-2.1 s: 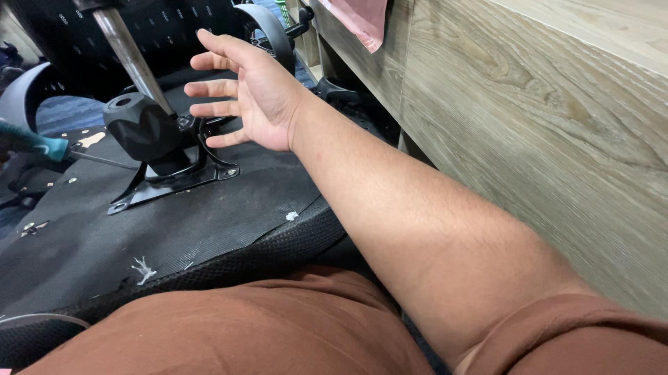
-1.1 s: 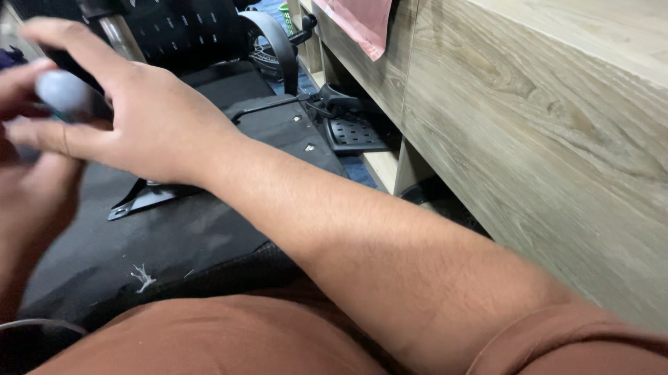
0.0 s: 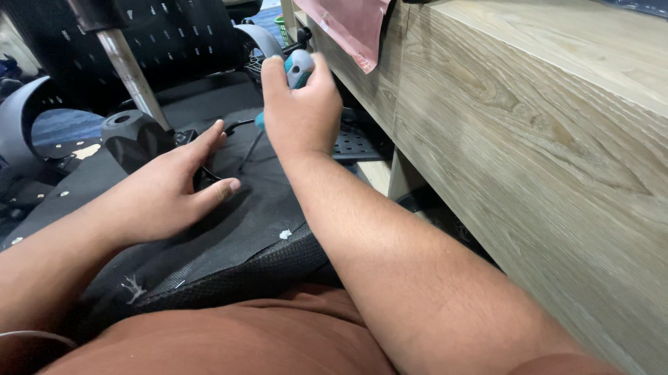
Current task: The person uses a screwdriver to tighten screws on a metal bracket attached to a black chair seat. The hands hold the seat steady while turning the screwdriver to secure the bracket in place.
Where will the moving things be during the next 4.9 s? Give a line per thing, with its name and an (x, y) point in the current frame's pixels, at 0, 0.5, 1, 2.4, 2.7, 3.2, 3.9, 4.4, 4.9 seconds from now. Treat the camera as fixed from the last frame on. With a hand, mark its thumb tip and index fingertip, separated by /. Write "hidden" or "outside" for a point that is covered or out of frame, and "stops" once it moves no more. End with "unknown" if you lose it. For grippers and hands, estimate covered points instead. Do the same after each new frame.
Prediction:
teal and gray screwdriver: (267, 115) (263, 126) (257, 123) stops
left hand: (234, 189)/(218, 125) (240, 188)/(239, 147) (239, 191)/(238, 146) (240, 194)/(237, 149) stops
right hand: (271, 59)/(285, 77) (283, 81)/(303, 79) (267, 78)/(297, 58) (268, 79)/(291, 62) (268, 81)/(292, 66) (274, 75)/(288, 57) (273, 78)/(293, 71) (255, 83)/(283, 61) (266, 81)/(287, 64)

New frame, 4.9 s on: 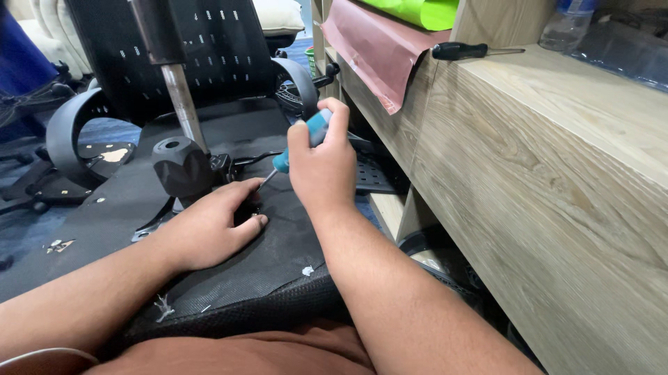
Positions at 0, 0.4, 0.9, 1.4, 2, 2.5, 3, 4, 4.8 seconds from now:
right hand: (300, 119)/(320, 103) (301, 121)/(317, 105) (300, 122)/(323, 100) (293, 123)/(323, 104) (298, 125)/(322, 105) (304, 121)/(324, 106) (302, 120)/(323, 113) (306, 123)/(327, 115) (309, 124)/(330, 119)

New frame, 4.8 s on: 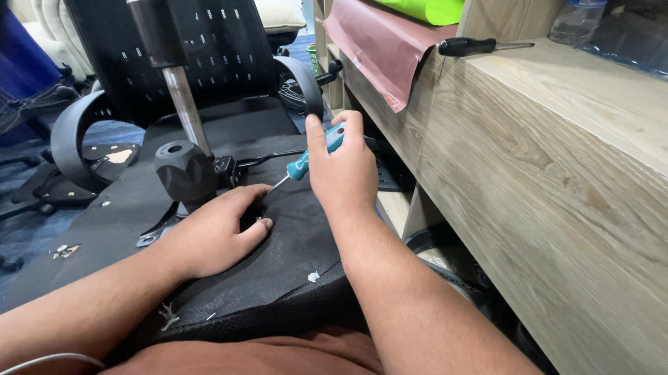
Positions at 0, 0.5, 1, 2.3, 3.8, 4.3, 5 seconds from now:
right hand: (316, 126)/(337, 121) (312, 132)/(332, 116) (326, 127)/(336, 117) (322, 125)/(335, 117) (309, 133)/(336, 107) stops

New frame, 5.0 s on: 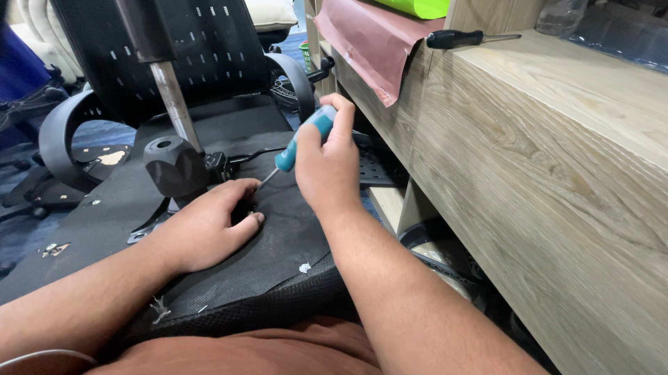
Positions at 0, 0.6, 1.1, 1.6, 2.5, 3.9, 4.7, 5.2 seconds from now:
right hand: (306, 122)/(322, 102) (308, 129)/(327, 103) (306, 125)/(325, 102) (310, 132)/(328, 110) (301, 124)/(321, 112) (317, 125)/(333, 122) (316, 127)/(328, 124) (313, 128)/(324, 119)

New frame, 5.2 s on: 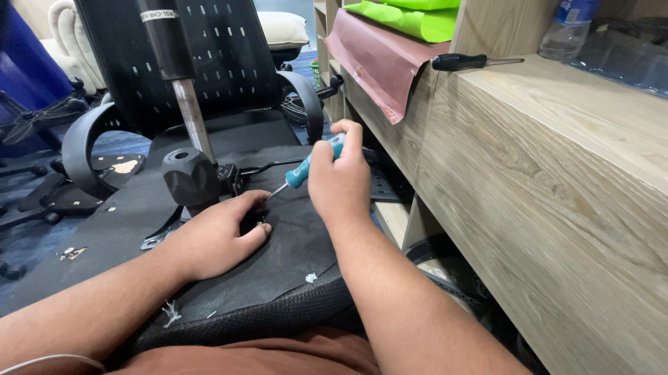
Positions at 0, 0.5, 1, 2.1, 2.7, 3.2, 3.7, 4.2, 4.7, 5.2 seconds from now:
right hand: (322, 141)/(333, 132) (325, 137)/(334, 132) (327, 134)/(333, 135) (316, 142)/(328, 125) (315, 122)/(326, 125) (323, 131)/(331, 140) (318, 134)/(332, 137) (317, 134)/(333, 135) (327, 141)/(338, 141) (321, 142)/(338, 134)

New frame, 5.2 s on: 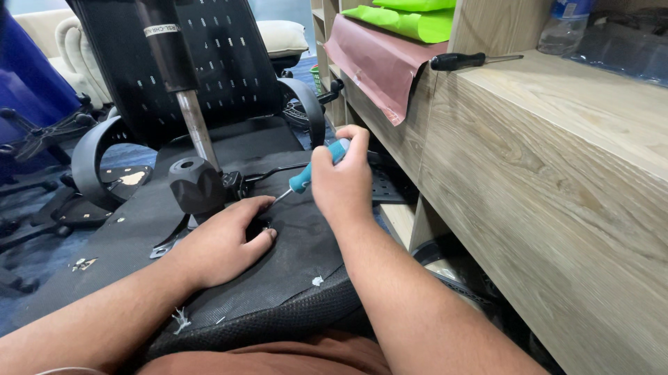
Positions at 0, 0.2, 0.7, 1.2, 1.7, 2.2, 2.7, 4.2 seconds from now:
right hand: (321, 147)/(337, 138) (318, 144)/(337, 143) (324, 139)/(337, 148) (325, 141)/(336, 151) (323, 142)/(334, 147) (326, 146)/(334, 149) (325, 139)/(336, 149) (323, 145)/(333, 138)

